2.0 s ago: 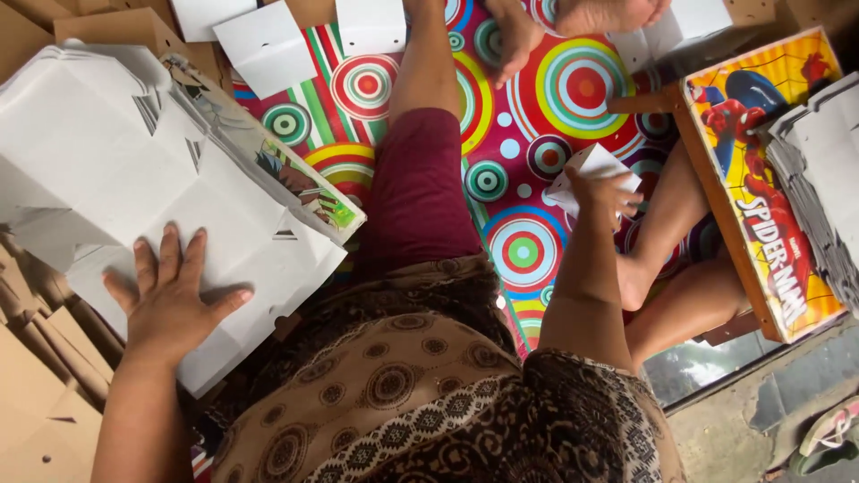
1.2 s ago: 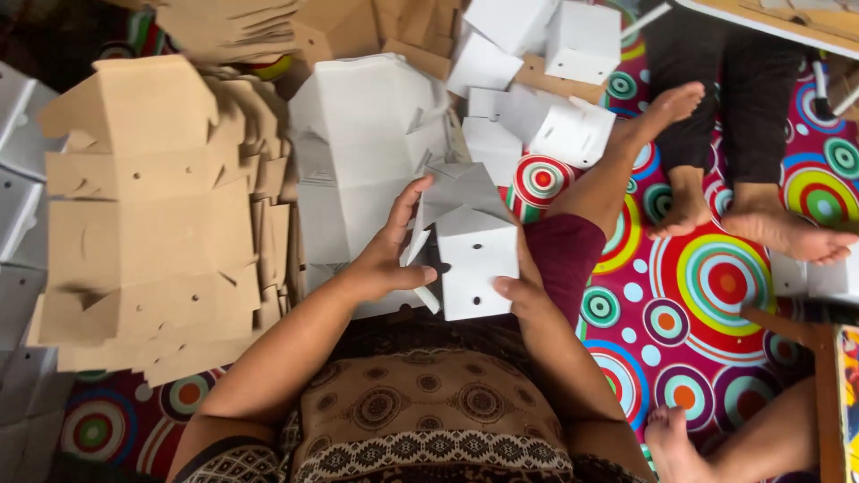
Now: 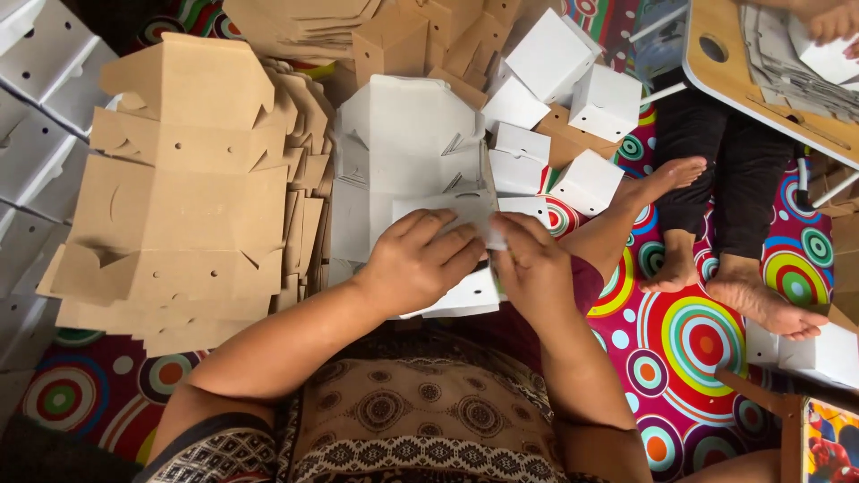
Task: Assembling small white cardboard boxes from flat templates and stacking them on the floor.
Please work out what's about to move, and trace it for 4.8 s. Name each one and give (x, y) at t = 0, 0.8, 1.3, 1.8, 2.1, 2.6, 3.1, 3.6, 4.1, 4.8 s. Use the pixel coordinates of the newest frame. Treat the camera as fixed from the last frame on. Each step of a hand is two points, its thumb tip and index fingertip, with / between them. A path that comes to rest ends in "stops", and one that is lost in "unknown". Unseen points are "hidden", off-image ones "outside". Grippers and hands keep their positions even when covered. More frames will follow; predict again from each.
white cardboard box: (450, 235) (426, 199) (408, 178) (436, 228) (435, 234) (433, 238) (452, 243) (454, 264) (467, 283) (428, 213)
left hand: (483, 241)/(486, 240) (429, 267)/(357, 172) (384, 206)/(391, 196) (421, 279)/(382, 189) (422, 273)/(395, 188) (418, 274)/(397, 194) (425, 287)/(408, 203) (451, 343)/(459, 232) (421, 323)/(442, 227) (315, 206)/(369, 186)
right hand: (495, 237)/(483, 220) (505, 213)/(505, 212) (446, 231)/(438, 217) (490, 195)/(472, 196) (472, 218)/(460, 214) (468, 244)/(461, 245) (501, 245)/(486, 251) (486, 263)/(472, 267) (568, 230)/(561, 234) (517, 233)/(511, 235)

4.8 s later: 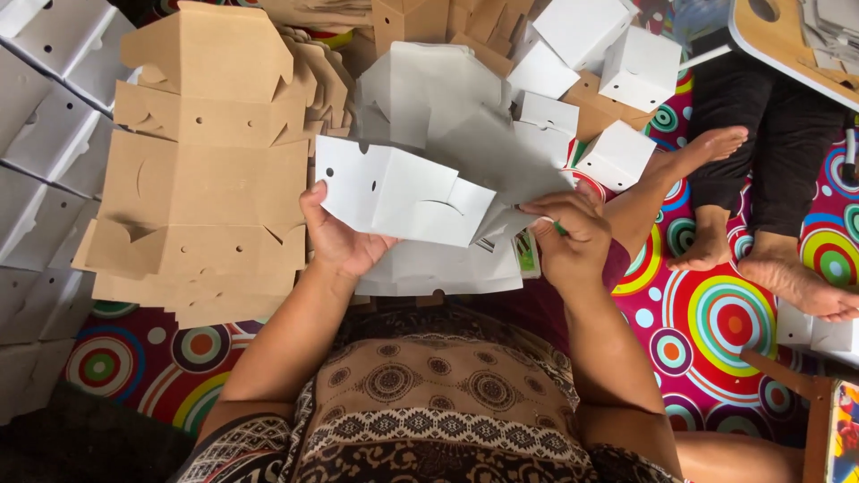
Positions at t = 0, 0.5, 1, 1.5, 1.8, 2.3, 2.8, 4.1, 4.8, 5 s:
white cardboard box: (436, 188) (430, 183) (420, 149) (413, 142) (407, 145) (426, 140) (455, 151) (435, 126) stops
white cardboard box: (547, 190) (547, 190) (547, 190) (547, 190) (547, 190) (547, 190) (547, 190) (477, 267) (452, 215) (446, 219)
left hand: (320, 180)/(377, 161) (348, 215)/(377, 170) (464, 250)/(409, 179) (419, 193)/(415, 188) (418, 193)/(418, 192) (355, 85)/(362, 63) (465, 242)/(468, 206) (458, 283)/(438, 177) (450, 281)/(431, 197) (448, 281)/(429, 201)
right hand: (530, 211)/(523, 213) (495, 224)/(501, 230) (445, 189)/(448, 187) (471, 184)/(467, 186) (462, 205)/(464, 200) (403, 266)/(391, 259) (570, 175)/(558, 174) (519, 230)/(503, 214) (510, 233)/(500, 215) (508, 237)/(491, 230)

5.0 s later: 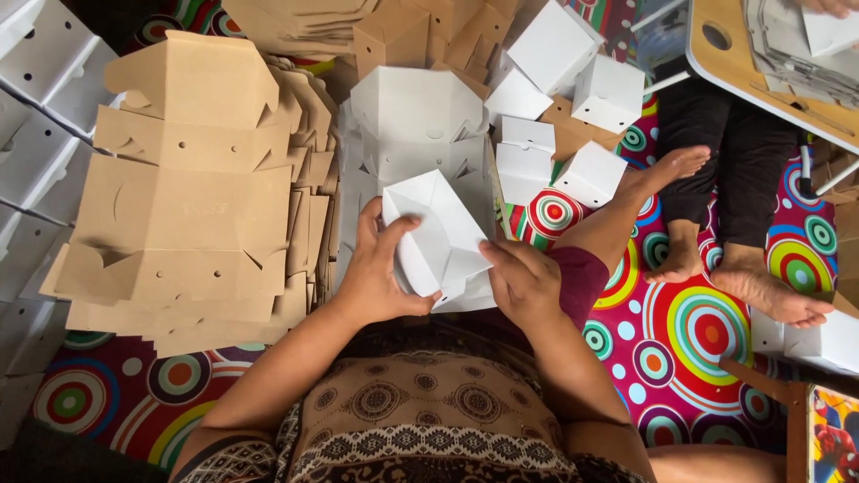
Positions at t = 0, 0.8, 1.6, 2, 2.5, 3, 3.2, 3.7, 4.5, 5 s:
white cardboard box: (436, 235) (400, 196) (410, 211) (391, 189) (388, 177) (391, 180) (425, 173) (447, 180) (401, 110) (401, 110)
white cardboard box: hidden hidden hidden hidden (565, 218) (565, 218) (565, 218) (565, 218) (613, 171) (449, 251)
left hand: (439, 296)/(418, 218) (326, 196)/(374, 195) (360, 247)/(348, 191) (441, 267)/(372, 228) (402, 239)/(406, 227) (387, 213)/(390, 216) (340, 167)/(333, 171) (359, 140)/(349, 109) (437, 255)/(435, 214) (388, 256)/(438, 238)
right hand: (495, 252)/(479, 245) (496, 240)/(506, 245) (454, 264)/(459, 273) (420, 265)/(434, 228) (433, 235)/(434, 240) (461, 235)/(466, 239) (498, 249)/(494, 263) (403, 333)/(396, 329) (634, 205)/(644, 185) (519, 284)/(487, 239)

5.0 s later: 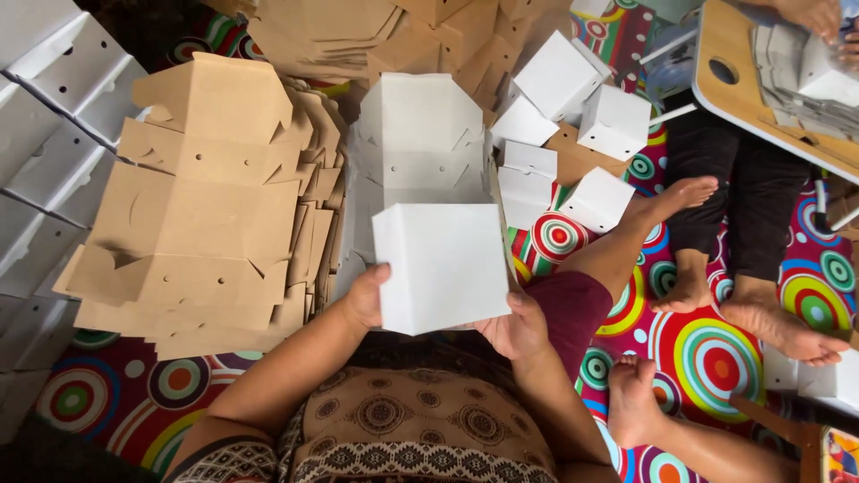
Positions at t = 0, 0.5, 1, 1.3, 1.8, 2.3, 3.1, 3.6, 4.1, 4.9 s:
white cardboard box: (443, 266) (413, 235) (417, 233) (417, 215) (411, 232) (420, 226) (411, 219) (376, 205) (422, 212) (414, 207)
left hand: (382, 269)/(433, 253) (431, 301)/(367, 195) (394, 244)/(364, 191) (401, 221)/(358, 188) (402, 283)/(366, 189) (351, 266)/(371, 223) (368, 255)/(372, 217) (415, 273)/(318, 211) (401, 258)/(415, 225) (376, 201)/(384, 201)
right hand: (512, 301)/(482, 255) (502, 251)/(444, 264) (491, 251)/(440, 271) (415, 275)/(414, 261) (457, 258)/(453, 247) (515, 211)/(524, 196) (429, 264)/(444, 253) (460, 264)/(467, 240) (423, 249)/(424, 252) (468, 272)/(463, 268)

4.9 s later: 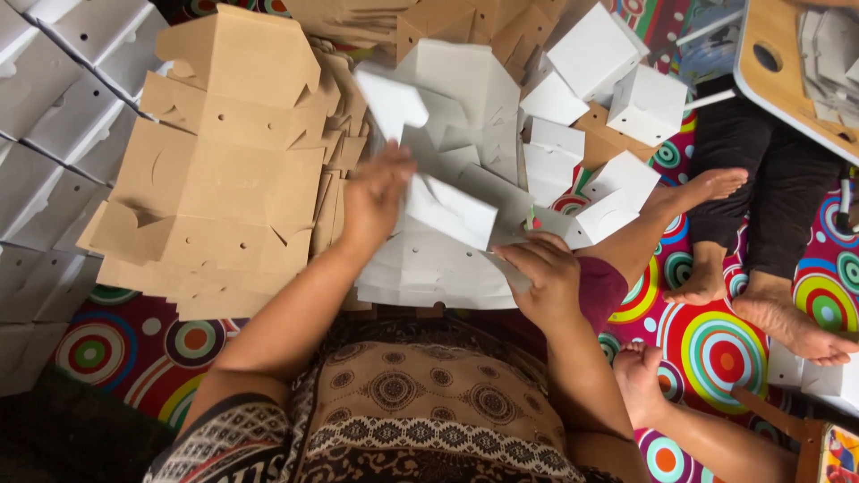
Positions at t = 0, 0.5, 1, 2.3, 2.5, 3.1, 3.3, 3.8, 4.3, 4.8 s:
white cardboard box: (450, 181) (475, 161) (460, 82) stops
white cardboard box: (601, 219) (601, 219) (646, 193) (485, 249) (483, 269) (481, 225) (463, 190) (457, 186) (454, 180) (440, 191)
left hand: (407, 172)/(416, 173) (374, 95)/(373, 77) (455, 240)/(458, 192) (469, 313)/(451, 206) (462, 315)/(462, 246) (458, 293)/(431, 211) (460, 256)/(409, 159) (430, 223)/(366, 135) (430, 227)/(361, 144) (451, 236)/(446, 246)
right hand: (499, 253)/(494, 247) (408, 274)/(404, 248) (590, 172)/(630, 164) (524, 270)/(521, 232) (523, 275)/(512, 243) (557, 241)/(552, 230) (534, 238)/(543, 221) (550, 227)/(553, 223) (524, 243)/(525, 240) (549, 221)/(551, 211)

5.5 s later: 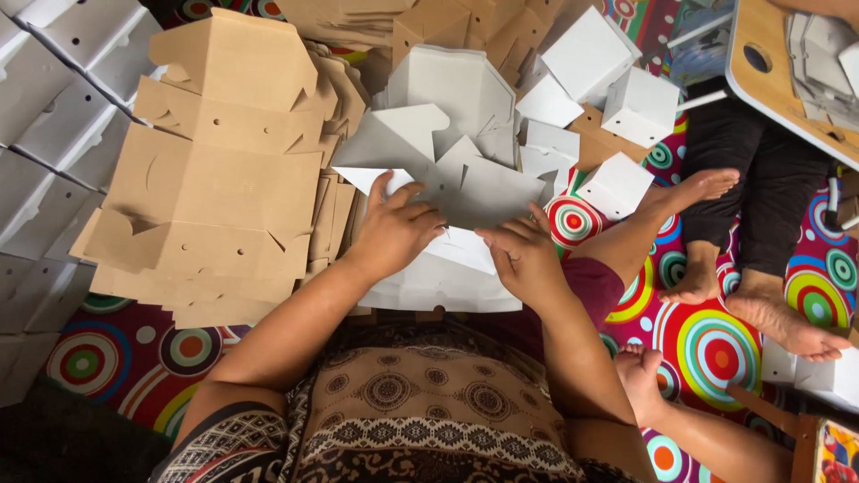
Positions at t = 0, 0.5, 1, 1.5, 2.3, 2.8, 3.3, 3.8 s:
white cardboard box: (446, 185) (451, 179) (515, 155) (457, 179) (453, 109) stops
white cardboard box: (545, 169) (545, 169) (545, 169) (545, 169) (546, 184) (486, 190) (447, 218) (454, 227)
left hand: (445, 224)/(443, 217) (432, 215)/(425, 220) (401, 134)/(401, 137) (390, 119)/(388, 110) (459, 297)/(463, 238) (501, 283)/(427, 160) (432, 267)/(393, 172) (440, 271)/(418, 184)
right hand: (488, 237)/(476, 232) (534, 229)/(533, 238) (531, 262)/(521, 251) (397, 302)/(384, 286) (547, 205)/(568, 180) (465, 268)/(539, 213) (525, 233)/(519, 237) (512, 216)/(502, 214)

